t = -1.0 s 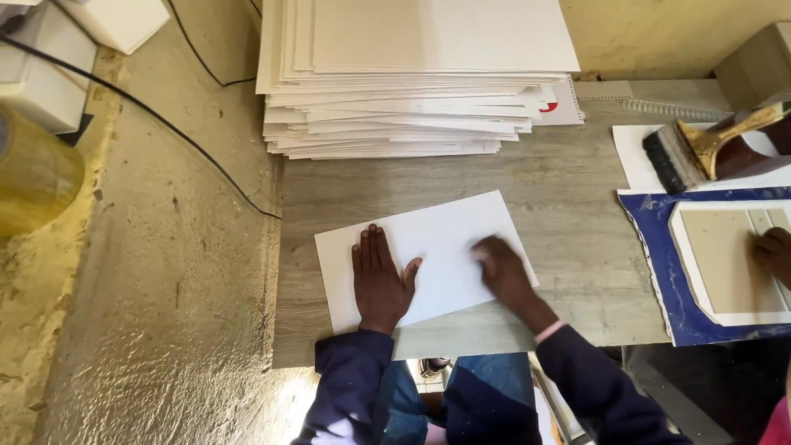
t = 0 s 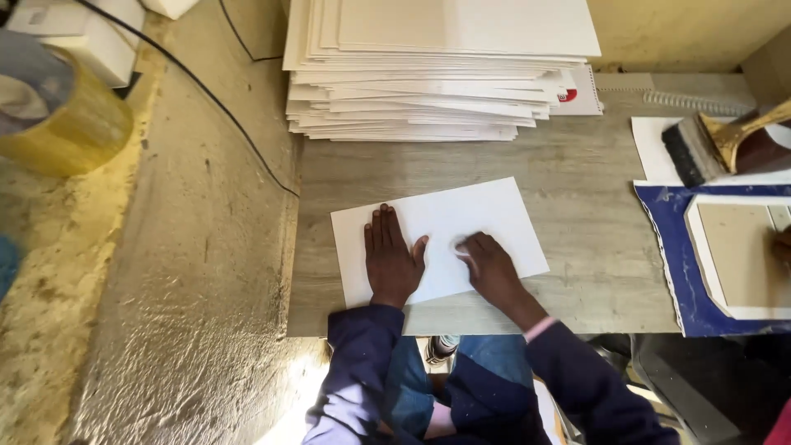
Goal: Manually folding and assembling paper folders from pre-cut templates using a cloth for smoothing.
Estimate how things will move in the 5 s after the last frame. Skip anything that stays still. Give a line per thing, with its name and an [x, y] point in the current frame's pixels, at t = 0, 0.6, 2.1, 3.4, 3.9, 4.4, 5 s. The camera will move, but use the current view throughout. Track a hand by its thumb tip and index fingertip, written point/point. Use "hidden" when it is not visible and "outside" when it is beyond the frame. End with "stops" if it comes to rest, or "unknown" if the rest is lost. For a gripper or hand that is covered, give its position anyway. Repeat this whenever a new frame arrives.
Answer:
small white smoothing cloth: [462, 251] [507, 223] [429, 224] [408, 220] [413, 258] [422, 275] [442, 266]
left hand: [428, 239]/[392, 212] [431, 241]/[392, 214] [414, 236]/[392, 212] [395, 240]/[375, 215] [396, 242]/[376, 215] [396, 242]/[375, 215] [405, 245]/[376, 219]
right hand: [474, 241]/[469, 235] [512, 223]/[512, 216] [434, 228]/[430, 225] [413, 231]/[409, 227] [424, 267]/[417, 263] [430, 285]/[423, 279] [448, 269]/[445, 267]

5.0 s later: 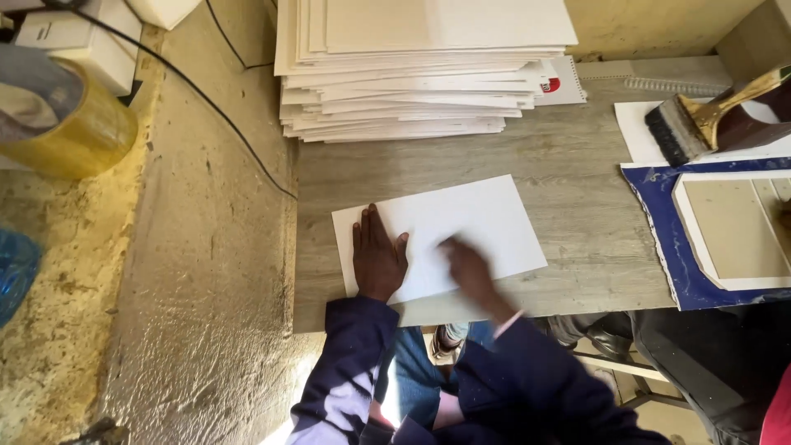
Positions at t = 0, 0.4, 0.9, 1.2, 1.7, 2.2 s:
small white smoothing cloth: [442, 250] [458, 252] [384, 223] [352, 229] [383, 270] [474, 261]
left hand: [405, 229]/[375, 207] [410, 229]/[382, 206] [473, 263]/[459, 239] [463, 264]/[456, 230] [371, 237]/[360, 213] [384, 244]/[365, 218]
right hand: [448, 252]/[445, 251] [466, 247]/[460, 237] [393, 225]/[388, 221] [350, 243]/[349, 238] [389, 267]/[384, 257] [477, 263]/[474, 255]

